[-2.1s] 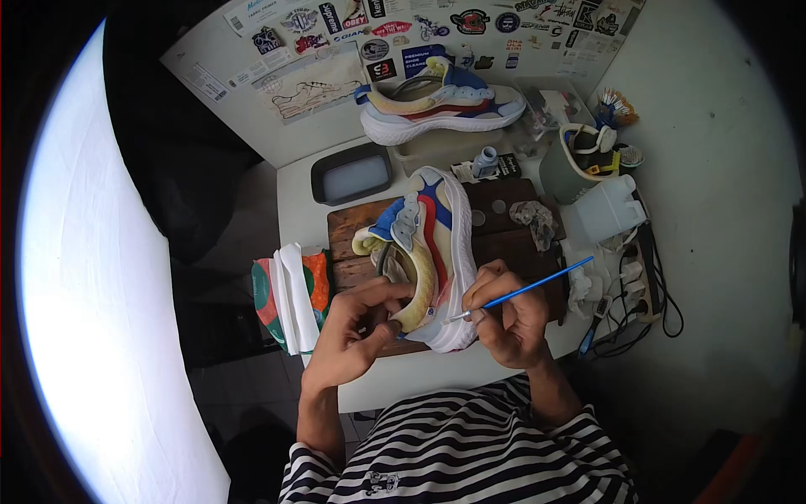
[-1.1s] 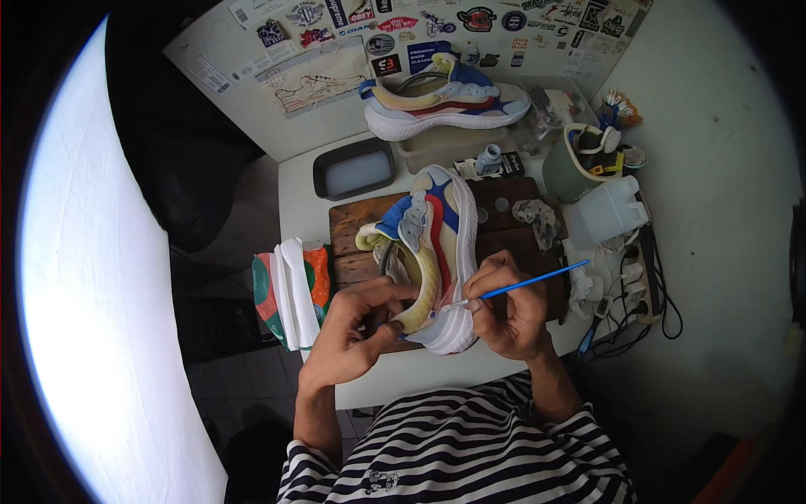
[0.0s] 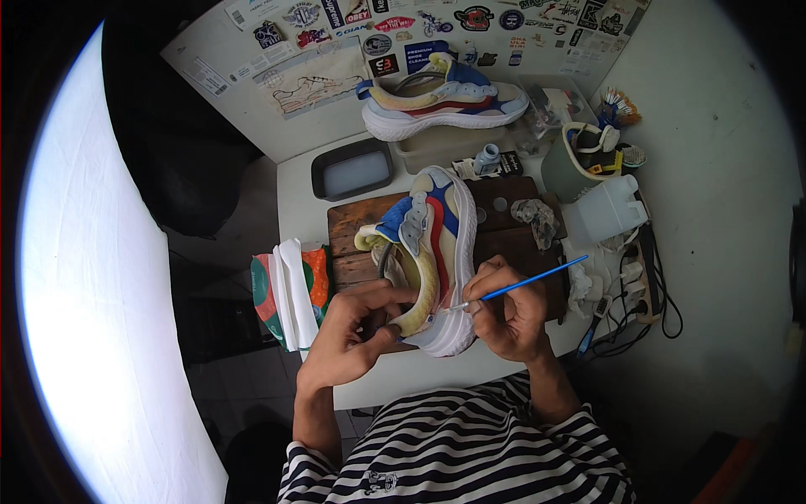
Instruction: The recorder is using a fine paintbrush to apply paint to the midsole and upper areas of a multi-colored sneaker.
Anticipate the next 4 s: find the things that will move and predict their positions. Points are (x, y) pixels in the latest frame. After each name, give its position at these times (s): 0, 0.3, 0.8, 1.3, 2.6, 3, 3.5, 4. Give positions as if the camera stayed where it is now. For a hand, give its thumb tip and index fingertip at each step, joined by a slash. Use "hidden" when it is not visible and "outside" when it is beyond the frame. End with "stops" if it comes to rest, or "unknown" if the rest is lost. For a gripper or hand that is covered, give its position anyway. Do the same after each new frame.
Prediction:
fine blue paintbrush: (515, 285) (516, 280) (519, 286) (516, 289) (497, 301) (490, 314) (499, 294) (503, 281)
right hand: (470, 304)/(473, 295) (469, 301)/(472, 292) (472, 311)/(473, 304) (467, 313)/(471, 303) (454, 331)/(456, 325) (449, 341)/(449, 335) (456, 326)/(456, 318) (462, 312)/(461, 303)

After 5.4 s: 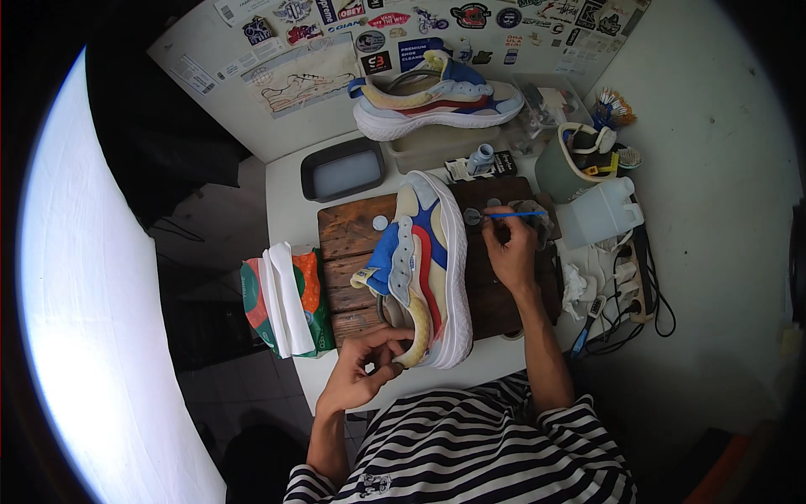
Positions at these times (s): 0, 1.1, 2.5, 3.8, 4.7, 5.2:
fine blue paintbrush: (509, 214) (506, 330) (523, 336) (533, 348) (530, 356) (528, 358)
right hand: (486, 220)/(488, 211) (471, 341)/(471, 332) (479, 336)/(481, 332) (494, 339)/(500, 332) (493, 347)/(498, 340) (492, 350)/(496, 344)

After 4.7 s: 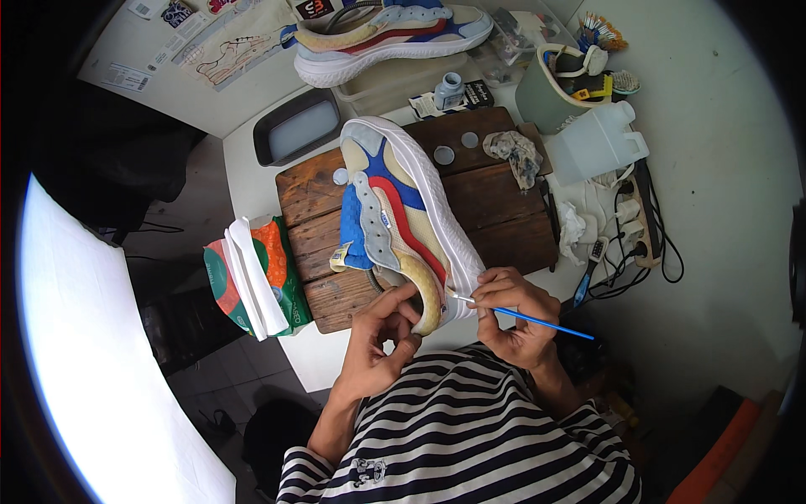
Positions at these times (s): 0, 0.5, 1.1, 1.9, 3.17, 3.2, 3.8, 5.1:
fine blue paintbrush: (524, 318) (521, 320) (529, 314) (540, 300) (528, 334) (527, 333) (524, 335) (527, 328)
right hand: (480, 308)/(484, 300) (479, 311)/(483, 305) (488, 302)/(494, 296) (497, 292)/(502, 284) (485, 309)/(492, 303) stops

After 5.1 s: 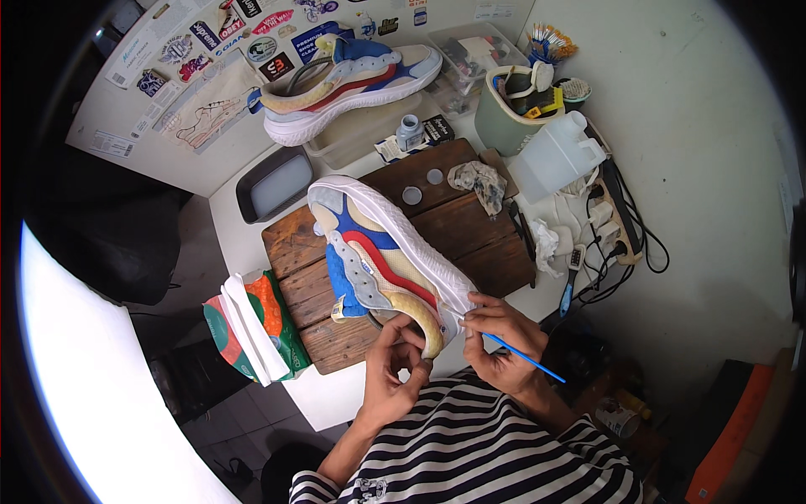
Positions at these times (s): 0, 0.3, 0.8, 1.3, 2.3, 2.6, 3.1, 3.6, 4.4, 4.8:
multi-colored sneaker: (383, 262) (384, 261) (383, 261) (379, 268) (386, 271) (386, 272) (392, 281) stops
fine blue paintbrush: (508, 346) (512, 350) (526, 333) (465, 190) (526, 228) (536, 321) (542, 325) (531, 307) (528, 302) (527, 300)
left hand: (424, 365)/(415, 318) (427, 365)/(416, 315) (426, 367)/(414, 317) (422, 371)/(409, 324) (432, 373)/(419, 319) (438, 373)/(419, 314) (447, 379)/(421, 314) stops
right hand: (467, 330)/(473, 324) (469, 336)/(473, 332) (483, 325)/(487, 316) (435, 198)/(438, 192) (491, 231)/(494, 219) (499, 321)/(502, 308) (504, 320)/(505, 314) (488, 310)/(488, 306) unknown

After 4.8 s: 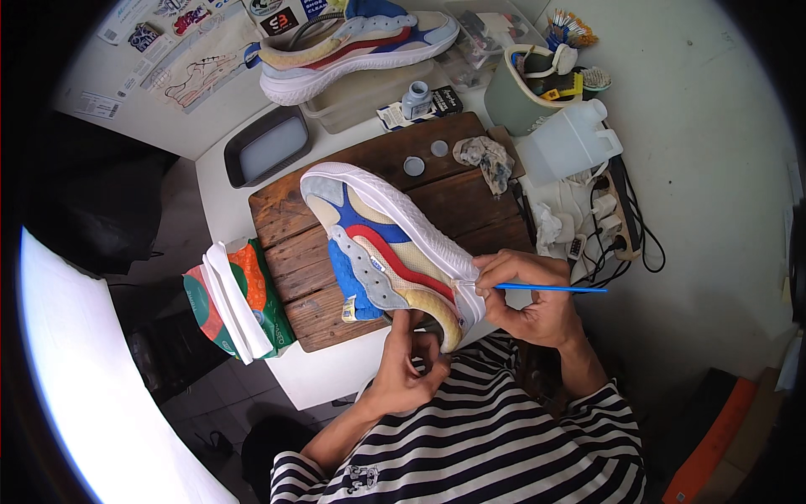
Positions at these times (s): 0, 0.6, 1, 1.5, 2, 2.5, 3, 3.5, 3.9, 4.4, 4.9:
fine blue paintbrush: (531, 287) (522, 342) (521, 343) (526, 339) (527, 343) (527, 345) (541, 335) (505, 369) (493, 368) (494, 369) (510, 376)
right hand: (486, 296)/(486, 285) (484, 316)/(488, 311) (478, 317)/(484, 311) (482, 318)/(487, 312) (484, 318)/(487, 313) (485, 318)/(488, 316) (501, 318)/(508, 306) (481, 330)/(483, 322) (468, 332)/(473, 321) (472, 331)/(476, 323) (483, 334)/(489, 326)

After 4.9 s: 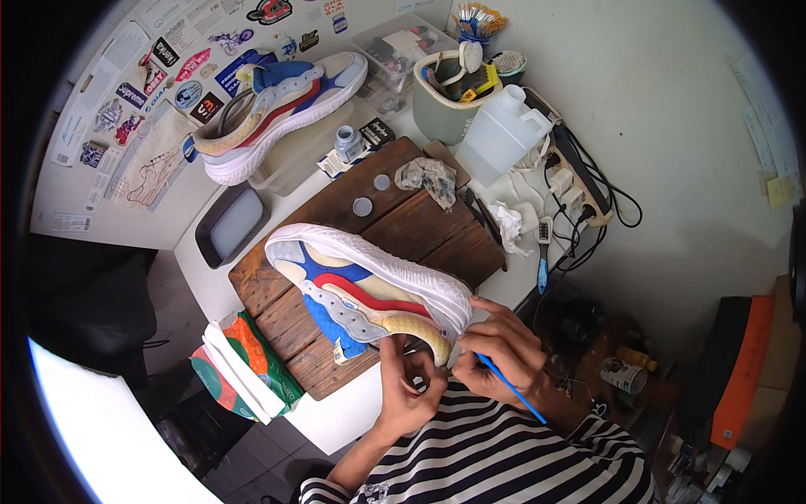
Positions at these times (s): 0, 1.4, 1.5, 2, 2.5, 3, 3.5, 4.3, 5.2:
multi-colored sneaker: (365, 292) (359, 289) (360, 289) (359, 289) (359, 288) (363, 300) (376, 301) (376, 299) (408, 345)
fine blue paintbrush: (500, 377) (500, 313) (502, 312) (503, 311) (506, 312) (510, 267) (480, 272) (468, 269) (484, 248)
left hand: (441, 371)/(406, 328) (434, 378)/(410, 331) (434, 378)/(410, 329) (434, 379)/(410, 329) (435, 377)/(409, 328) (430, 386)/(394, 330) (454, 380)/(428, 343) (387, 379)/(369, 342) (413, 282)/(384, 297)
right hand: (464, 344)/(466, 337) (459, 324)/(457, 322) (461, 323)/(459, 323) (463, 321)/(461, 320) (466, 324)/(464, 323) (494, 267)/(475, 258) (477, 270)/(448, 258) (455, 277)/(437, 258) (472, 275)/(442, 252)

